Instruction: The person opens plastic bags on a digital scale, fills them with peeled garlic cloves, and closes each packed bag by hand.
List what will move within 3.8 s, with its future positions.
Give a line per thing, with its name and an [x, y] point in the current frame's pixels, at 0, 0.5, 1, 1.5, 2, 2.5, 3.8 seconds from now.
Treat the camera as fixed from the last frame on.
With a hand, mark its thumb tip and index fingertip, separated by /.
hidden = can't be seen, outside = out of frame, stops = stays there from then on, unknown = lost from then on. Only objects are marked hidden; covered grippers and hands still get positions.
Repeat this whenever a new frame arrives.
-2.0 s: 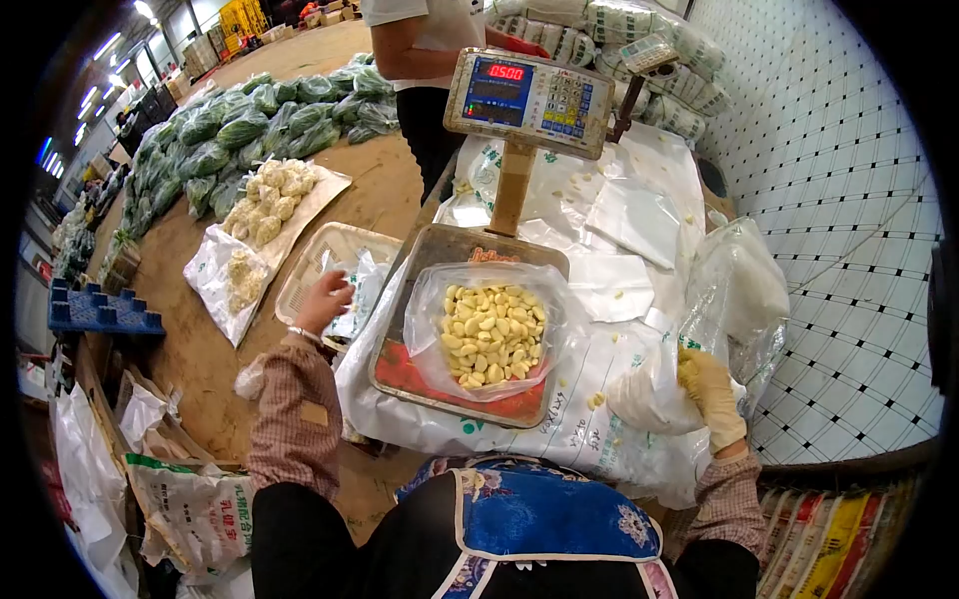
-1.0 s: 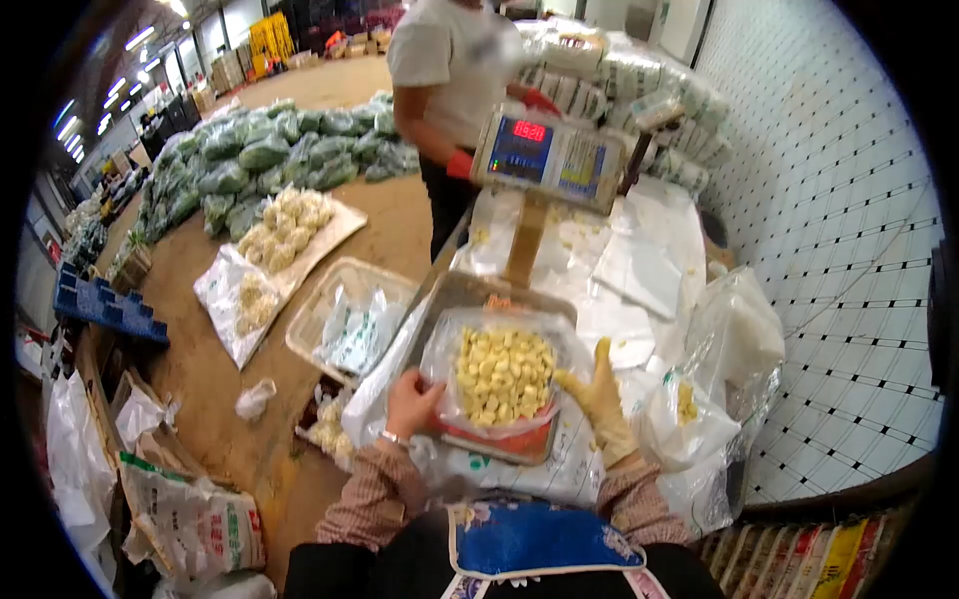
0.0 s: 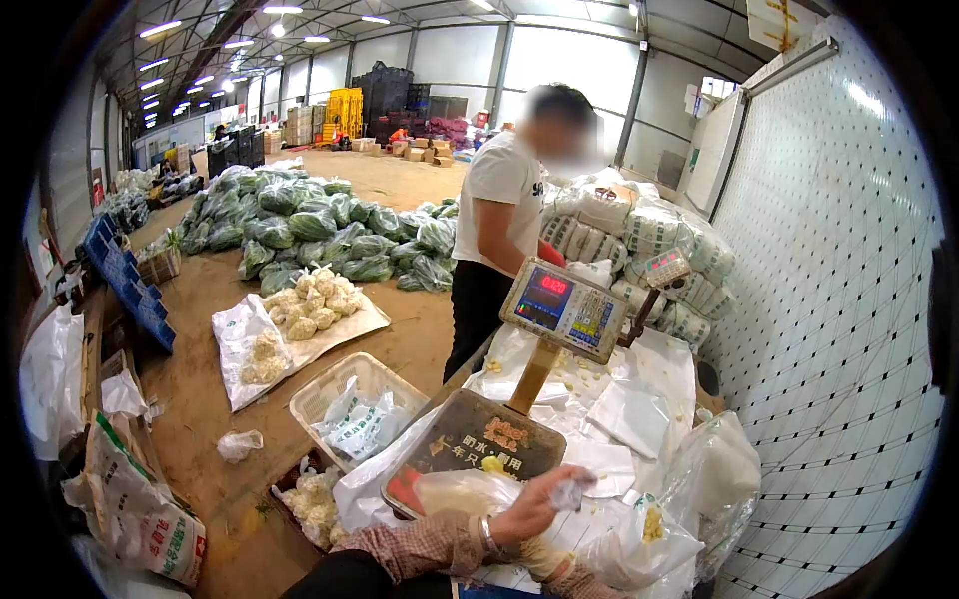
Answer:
clear plastic bag of peeled garlic: [468, 496] [469, 506] [487, 507] [494, 490] [454, 510] [486, 491] [478, 511]
left hand: [568, 487]/[583, 471] [490, 532]/[502, 497] [495, 538]/[502, 507] [506, 513]/[516, 485] [467, 531]/[484, 516] [462, 471]/[464, 466] [488, 487]/[484, 477]
right hand: [471, 536]/[483, 482] [491, 513]/[492, 490] [448, 536]/[449, 497] [438, 563]/[421, 523] [543, 543]/[531, 535] [515, 539]/[496, 550] [486, 489]/[497, 462]

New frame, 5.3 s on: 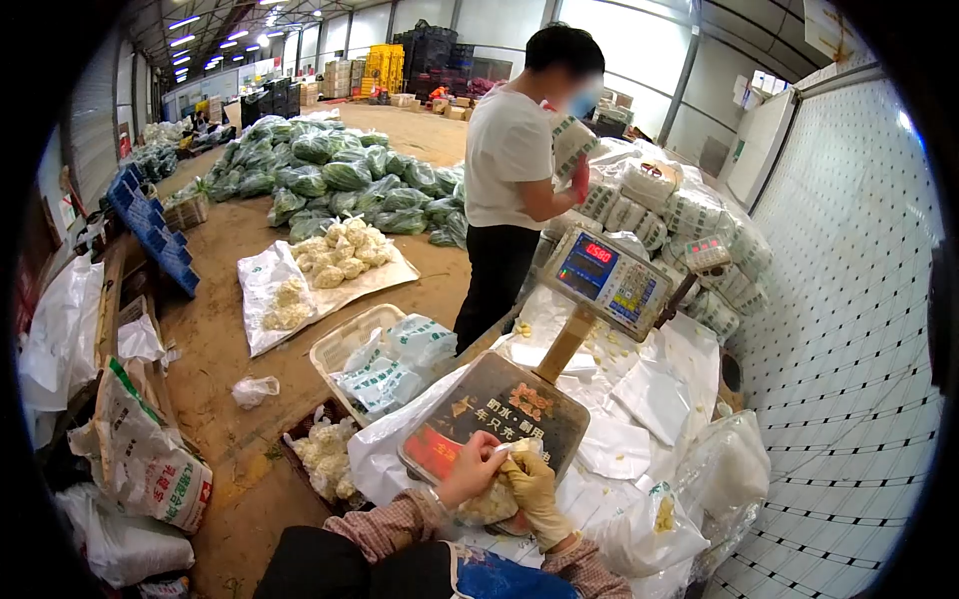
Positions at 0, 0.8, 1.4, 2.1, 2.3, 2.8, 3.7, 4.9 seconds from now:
clear plastic bag of peeled garlic: [494, 494] [496, 517] [310, 430] [323, 440] stops
clear plastic bag for peeled garlic: hidden hidden hidden hidden hidden [621, 437] [522, 443] [514, 460]
left hand: [505, 450]/[498, 445] [501, 499]/[502, 496] [285, 404]/[295, 419] [343, 400]/[347, 399] [389, 406]/[394, 404] [419, 457]/[423, 455] [525, 438]/[526, 440] [446, 426]/[441, 421]
right hand: [503, 464]/[506, 459] [501, 467]/[497, 468] [576, 478]/[568, 473] [563, 567]/[577, 562] [566, 544]/[585, 528] [597, 457]/[615, 450] [583, 481]/[591, 473] [639, 468]/[643, 483]

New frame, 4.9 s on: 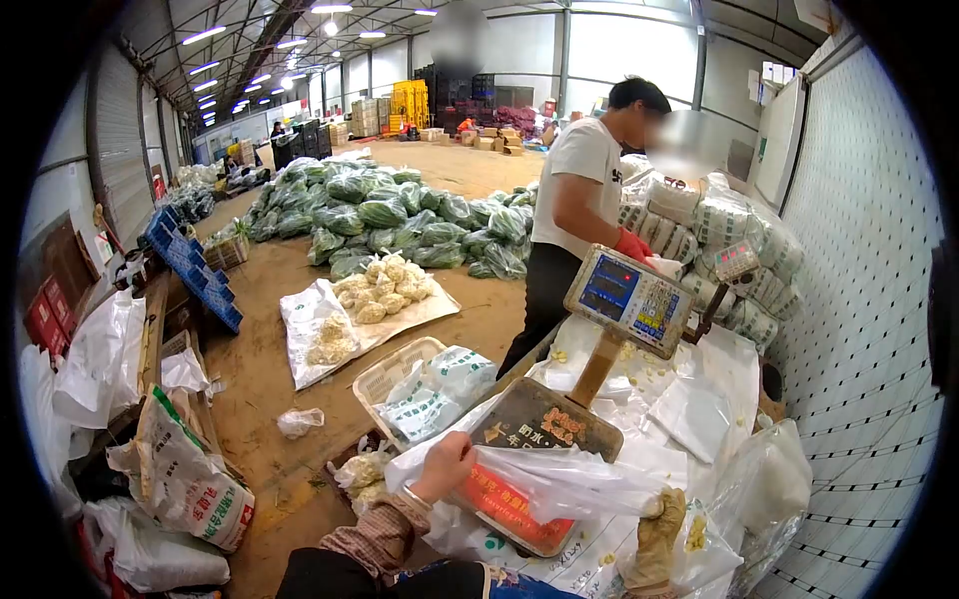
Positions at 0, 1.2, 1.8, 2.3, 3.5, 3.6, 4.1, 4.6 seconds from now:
clear plastic bag for peeled garlic: [539, 482] [539, 454] [525, 472] [543, 457] stops
large white garlic supply bag: [700, 551] [700, 551] [700, 551] [700, 551] [668, 536] [663, 534] [597, 512] [579, 495]
left hand: [474, 450]/[470, 445] [459, 416]/[476, 407] [527, 514]/[536, 497] [528, 525]/[540, 507] [578, 576]/[595, 553] [591, 578]/[606, 539] [552, 507]/[586, 514] [533, 492]/[576, 505]
right hand: [667, 487]/[671, 502] [645, 450]/[640, 433] [598, 465]/[620, 441] [546, 455]/[553, 433] [707, 528]/[705, 535] [709, 521]/[706, 528] [593, 433]/[601, 435] [573, 421]/[581, 421]

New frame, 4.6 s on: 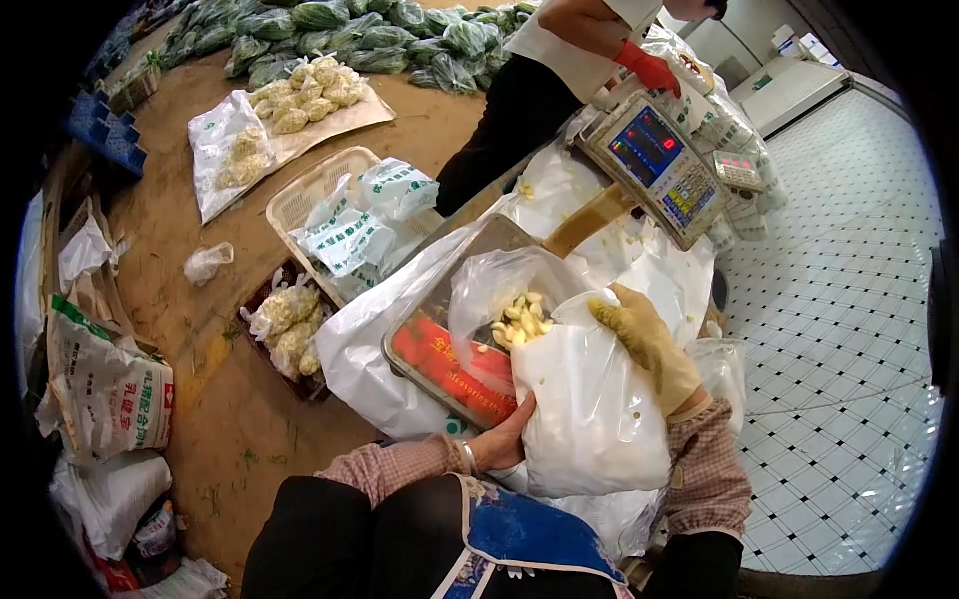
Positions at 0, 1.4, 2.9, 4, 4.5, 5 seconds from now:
clear plastic bag for peeled garlic: [506, 311] [506, 311] [506, 311] [557, 312] [560, 376] [546, 415]
large white garlic supply bag: [589, 401] [612, 407] [653, 454] [692, 470] stops
left hand: [530, 388]/[566, 399] [563, 393]/[587, 400] [634, 443]/[641, 400] [533, 292]/[545, 286] [570, 409]/[586, 335] [528, 482]/[549, 427]
right hand: [592, 305]/[592, 302] [638, 313]/[636, 310] [694, 470]/[693, 465] [694, 357]/[686, 351] [676, 427]/[682, 420] [640, 486]/[665, 483]

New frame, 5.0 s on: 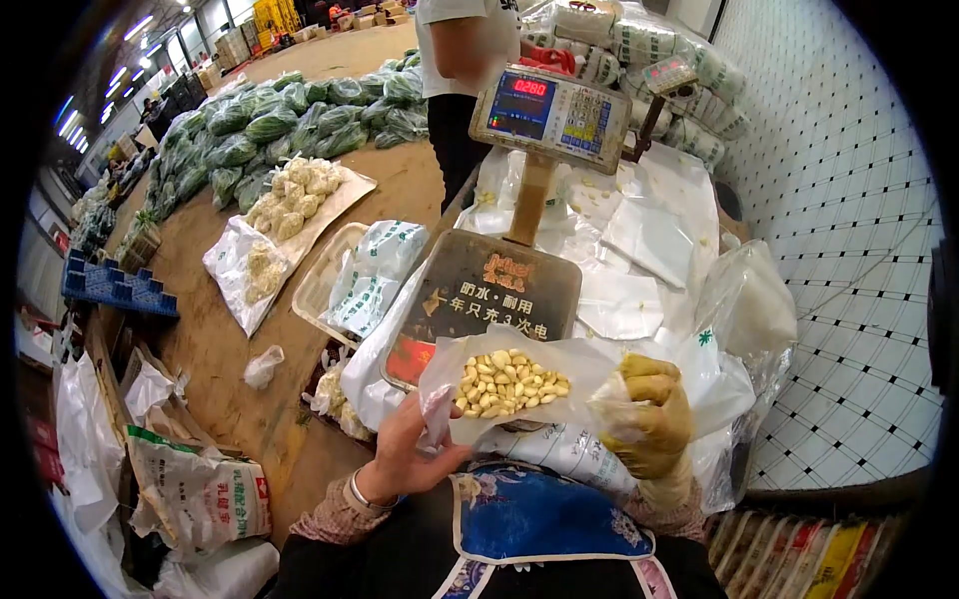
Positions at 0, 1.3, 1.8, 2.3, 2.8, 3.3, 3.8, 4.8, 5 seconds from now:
clear plastic bag for peeled garlic: [512, 385] [510, 353] [491, 324] [483, 350] [483, 372] [472, 376] [549, 416] [493, 373] [498, 381]
left hand: [467, 444]/[448, 384] [499, 401]/[487, 341] [479, 346]/[456, 299] [486, 370]/[486, 339] [482, 383]/[490, 361] [459, 343]/[465, 334] [534, 409]/[529, 394] [490, 360]/[483, 342] [490, 359]/[483, 345]
right hand: [589, 427]/[604, 415] [474, 391]/[473, 349] [480, 416]/[466, 393] [484, 400]/[473, 360] [529, 365]/[518, 338] [544, 390]/[535, 377] [550, 354]/[535, 357] [493, 368]/[496, 331] [502, 352]/[515, 308]

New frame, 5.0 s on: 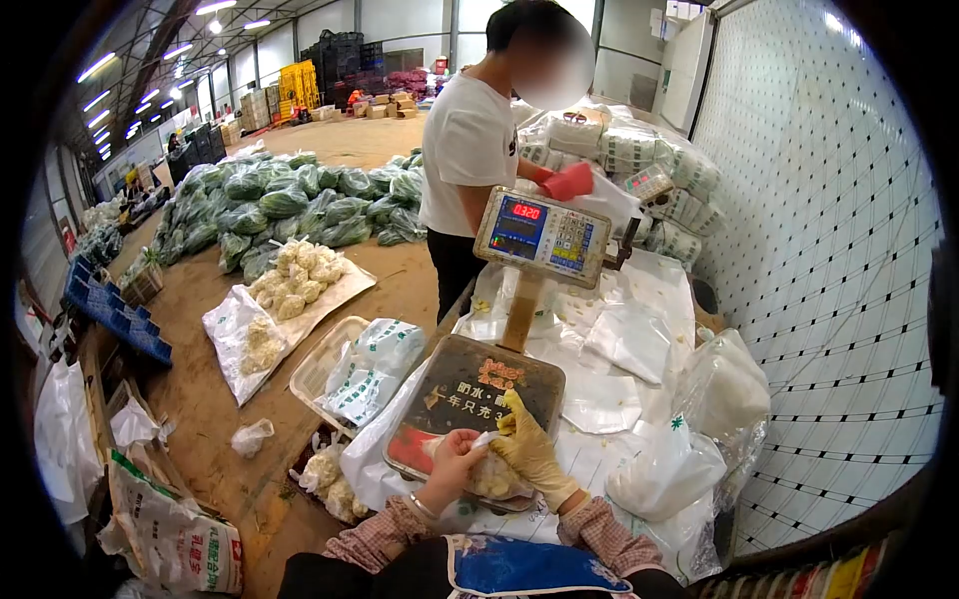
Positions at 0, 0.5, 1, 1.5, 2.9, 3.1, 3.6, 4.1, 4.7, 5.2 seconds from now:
clear plastic bag for peeled garlic: [489, 470] [482, 468] [485, 472] [474, 464] [324, 460] [324, 460] hidden hidden hidden hidden
empty clear plastic bag: hidden hidden hidden hidden hidden hidden [596, 396] [604, 396] [566, 398] [544, 421]
left hand: [485, 446]/[479, 434] [475, 437]/[474, 432] [470, 435]/[471, 427] [480, 463]/[483, 448] [273, 441]/[272, 437] [296, 433]/[297, 428] [330, 441]/[332, 433] [372, 438]/[371, 423] [544, 398]/[567, 408] [520, 422]/[523, 416]
right hand: [496, 439]/[508, 403] [479, 447]/[490, 442] [487, 454]/[484, 450] [464, 434]/[459, 440] [580, 450]/[575, 449] [595, 472]/[601, 465] [594, 418]/[608, 411] [620, 387]/[626, 385] [610, 413]/[619, 406] [602, 454]/[602, 442]

